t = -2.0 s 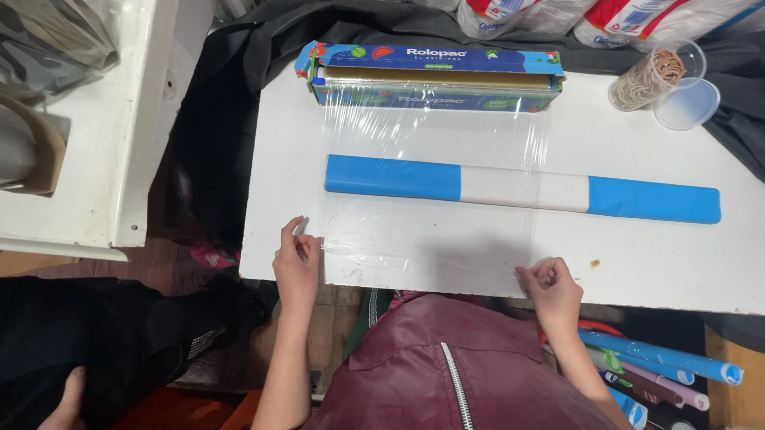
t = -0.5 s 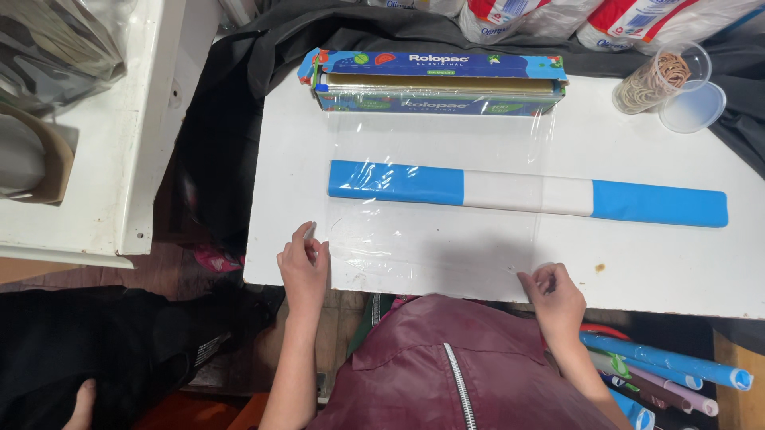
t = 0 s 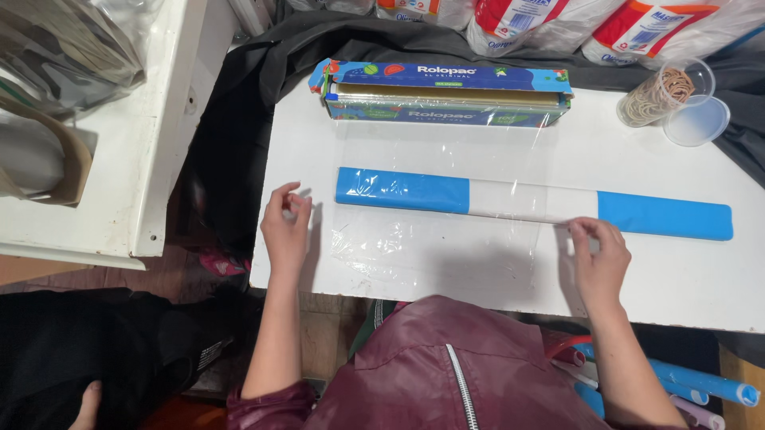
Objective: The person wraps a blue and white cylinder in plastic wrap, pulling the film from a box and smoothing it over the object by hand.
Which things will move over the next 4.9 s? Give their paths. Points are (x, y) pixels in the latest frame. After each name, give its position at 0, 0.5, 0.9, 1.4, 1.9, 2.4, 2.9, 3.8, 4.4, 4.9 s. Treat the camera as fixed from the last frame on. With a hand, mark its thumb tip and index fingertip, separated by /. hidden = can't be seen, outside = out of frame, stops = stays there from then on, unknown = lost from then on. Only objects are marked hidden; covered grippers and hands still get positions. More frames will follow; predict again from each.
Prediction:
clear plastic wrap sheet: (438, 215) (438, 215) (438, 215) (438, 215) (438, 215) (438, 215) (428, 207) (408, 202) stops
left hand: (307, 200)/(300, 187) (327, 129)/(338, 114) (324, 117)/(325, 100) (310, 137)/(313, 124) (319, 193)/(328, 161) (335, 168)/(327, 143) (333, 115)/(330, 115) (333, 107)/(334, 109) stops
right hand: (578, 225)/(574, 226) (553, 137)/(545, 124) (541, 116)/(544, 100) (572, 125)/(588, 108) (554, 223)/(561, 182) (546, 227)/(552, 181) (423, 133)/(417, 122) (329, 99)/(325, 92) (338, 98)/(332, 92) (359, 99)/(352, 97)

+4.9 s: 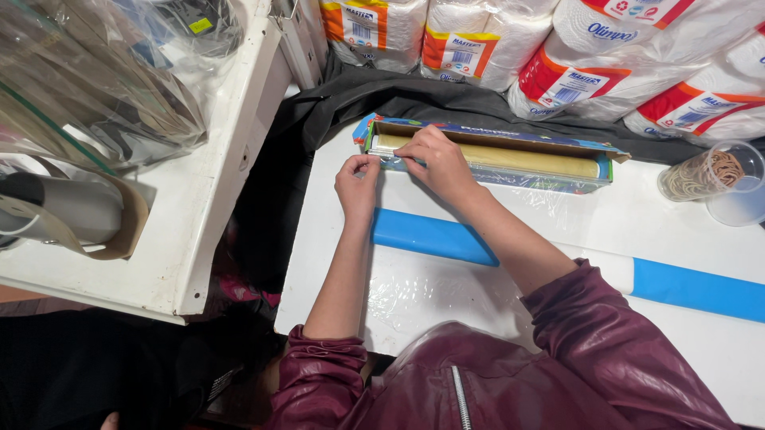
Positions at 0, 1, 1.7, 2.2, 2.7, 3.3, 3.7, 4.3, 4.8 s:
clear plastic wrap sheet: (442, 258) (473, 264) (474, 264) (476, 266) (477, 267) (481, 270) (488, 274) (498, 288) (495, 289)
left hand: (378, 160)/(376, 160) (381, 159)/(381, 158) (384, 160)/(384, 158) (384, 161)/(384, 158) (382, 157)/(384, 160) (400, 171)/(395, 172) (422, 231)/(419, 229) (430, 307)/(428, 302) (430, 302)/(428, 297)
right hand: (404, 156)/(398, 154) (501, 167)/(498, 168) (571, 177)/(568, 176) (605, 180)/(603, 179) (615, 181)/(615, 182) (616, 182)/(613, 182) (618, 182)/(614, 181) (619, 180)/(613, 179) (576, 175)/(568, 176)

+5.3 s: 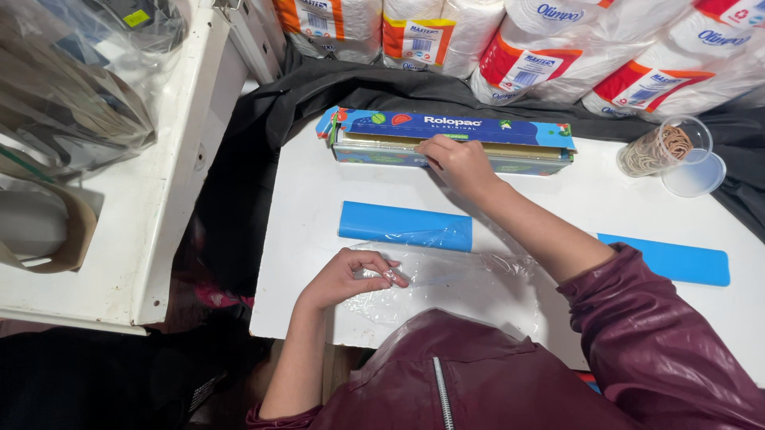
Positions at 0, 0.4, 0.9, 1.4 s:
clear plastic wrap sheet: (452, 279) (437, 278) (423, 275) (440, 268)
left hand: (395, 289)/(393, 284) (393, 288)/(391, 281) (387, 257)/(385, 251) (366, 189)/(364, 188)
right hand: (428, 153)/(422, 155) (368, 149)/(364, 152) (379, 188)/(365, 171) (503, 250)/(513, 243)

